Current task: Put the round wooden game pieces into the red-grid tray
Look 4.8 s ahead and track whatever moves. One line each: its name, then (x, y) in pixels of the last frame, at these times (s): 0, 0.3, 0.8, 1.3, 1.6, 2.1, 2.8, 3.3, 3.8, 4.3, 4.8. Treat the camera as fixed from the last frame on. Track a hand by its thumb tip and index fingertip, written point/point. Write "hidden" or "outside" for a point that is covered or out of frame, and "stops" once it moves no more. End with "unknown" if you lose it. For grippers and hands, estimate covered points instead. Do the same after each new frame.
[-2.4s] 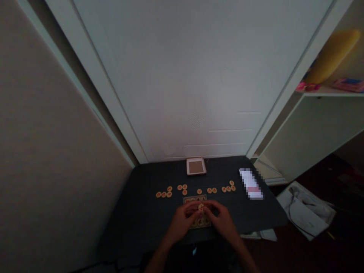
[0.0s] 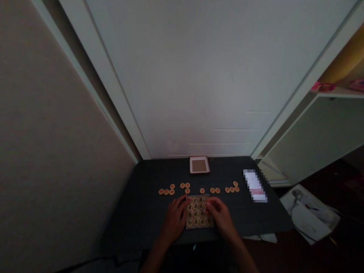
round wooden game piece: (208, 201) (203, 203) (201, 205) (198, 206) (195, 205) (194, 205) (193, 205) (192, 206) (191, 207) stops
right hand: (207, 204)/(207, 204) (205, 204)/(203, 200) (202, 206)/(200, 201) (198, 208)/(196, 203) (194, 206)/(192, 204) (194, 206)/(192, 202) (194, 205)/(191, 204) (194, 206)/(191, 206) (193, 211)/(189, 209) stops

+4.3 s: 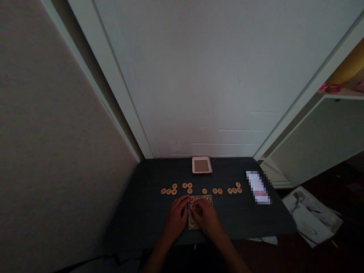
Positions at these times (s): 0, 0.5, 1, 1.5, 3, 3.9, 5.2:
round wooden game piece: (175, 186) (175, 186) (175, 186) (175, 186) (178, 180) (188, 188) (206, 204)
left hand: (186, 206)/(193, 200) (187, 206)/(193, 200) (188, 206)/(192, 199) (188, 205)/(191, 199) (180, 182)/(177, 178) (188, 188)/(186, 186) (205, 208)/(206, 201)
right hand: (194, 210)/(192, 209) (193, 211)/(191, 208) (195, 210)/(190, 207) (202, 206)/(199, 204) (219, 203)/(216, 202) (220, 203)/(218, 202) (208, 211)/(206, 201)

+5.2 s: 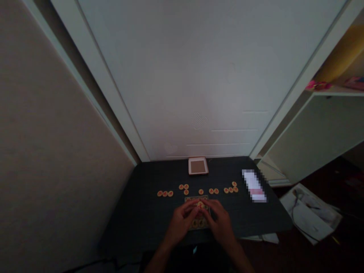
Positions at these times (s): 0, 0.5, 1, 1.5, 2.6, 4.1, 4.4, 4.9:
round wooden game piece: (201, 205) (200, 205) (200, 206) (200, 208) (199, 210) (201, 207) (201, 209) (209, 204)
left hand: (200, 209)/(202, 201) (199, 209)/(200, 204) (200, 212)/(200, 204) (200, 213)/(201, 205) (201, 212)/(203, 208) (199, 212)/(201, 203) (201, 214)/(202, 204) (180, 205)/(181, 202)
right hand: (203, 212)/(201, 202) (203, 211)/(201, 204) (202, 211)/(201, 205) (203, 210)/(201, 207) (202, 212)/(200, 210) (202, 212)/(200, 205) (202, 212)/(201, 208) (211, 206)/(209, 202)

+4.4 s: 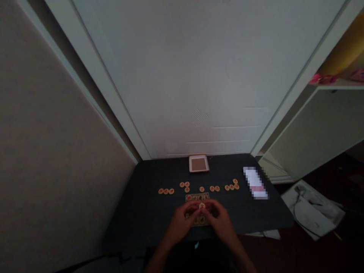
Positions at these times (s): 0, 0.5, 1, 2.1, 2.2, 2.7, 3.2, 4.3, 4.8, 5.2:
round wooden game piece: (202, 206) (210, 201) (214, 199) (213, 199) (213, 199) (215, 199) (208, 199) (205, 200) stops
left hand: (201, 211)/(202, 202) (181, 202)/(182, 200) (184, 206)/(185, 203) stops
right hand: (202, 209)/(201, 205) (212, 203)/(210, 199) (216, 201)/(214, 197) (215, 200)/(213, 196) (214, 201)/(213, 197) (213, 201)/(213, 199) (206, 200)/(205, 198) (204, 201)/(202, 201) (202, 202)/(202, 197) (203, 200)/(202, 196)

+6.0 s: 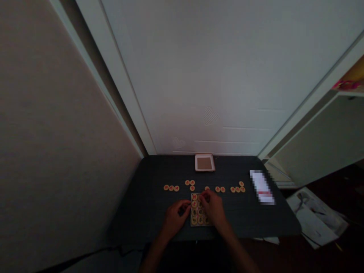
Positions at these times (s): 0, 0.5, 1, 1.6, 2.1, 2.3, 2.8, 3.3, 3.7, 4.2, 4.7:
round wooden game piece: (166, 187) (166, 187) (166, 187) (166, 187) (166, 187) (166, 187) (166, 190) (187, 199) (205, 206) (207, 206) (219, 200)
left hand: (190, 207)/(192, 204) (191, 208)/(192, 204) (191, 207)/(192, 204) (191, 207)/(192, 204) (172, 190)/(172, 185) (168, 188)/(170, 184) (168, 192)/(167, 186) (191, 203)/(190, 196) (207, 209)/(209, 202) (206, 210)/(207, 205) (194, 206)/(194, 203)
right hand: (201, 195)/(200, 198) (203, 199)/(200, 199) (204, 204)/(198, 199) (206, 203)/(200, 199) (225, 203)/(221, 197) (226, 203)/(222, 198) (226, 203)/(222, 199) (228, 205)/(224, 202) (212, 211)/(208, 205) (208, 212)/(206, 204) (220, 205)/(218, 197)

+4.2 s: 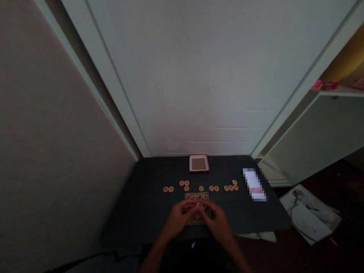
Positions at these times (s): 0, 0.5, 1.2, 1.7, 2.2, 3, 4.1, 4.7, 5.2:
round wooden game piece: (199, 205) (212, 199) (199, 208) (199, 206) (200, 206) (201, 206) (202, 208) (199, 209) (199, 207)
left hand: (199, 208)/(200, 204) (187, 206)/(188, 203) (199, 208)/(200, 208) (200, 208)/(203, 203) (200, 208)/(203, 203) (202, 210)/(204, 203) (202, 212)/(205, 205) (200, 206)/(200, 207) (200, 207)/(200, 206)
right hand: (201, 211)/(199, 203) (213, 203)/(212, 196) (199, 215)/(196, 207) (201, 212)/(199, 204) (203, 209)/(200, 204) (204, 208)/(201, 205) (204, 210)/(201, 206) (200, 214)/(199, 207) (201, 213)/(198, 206)

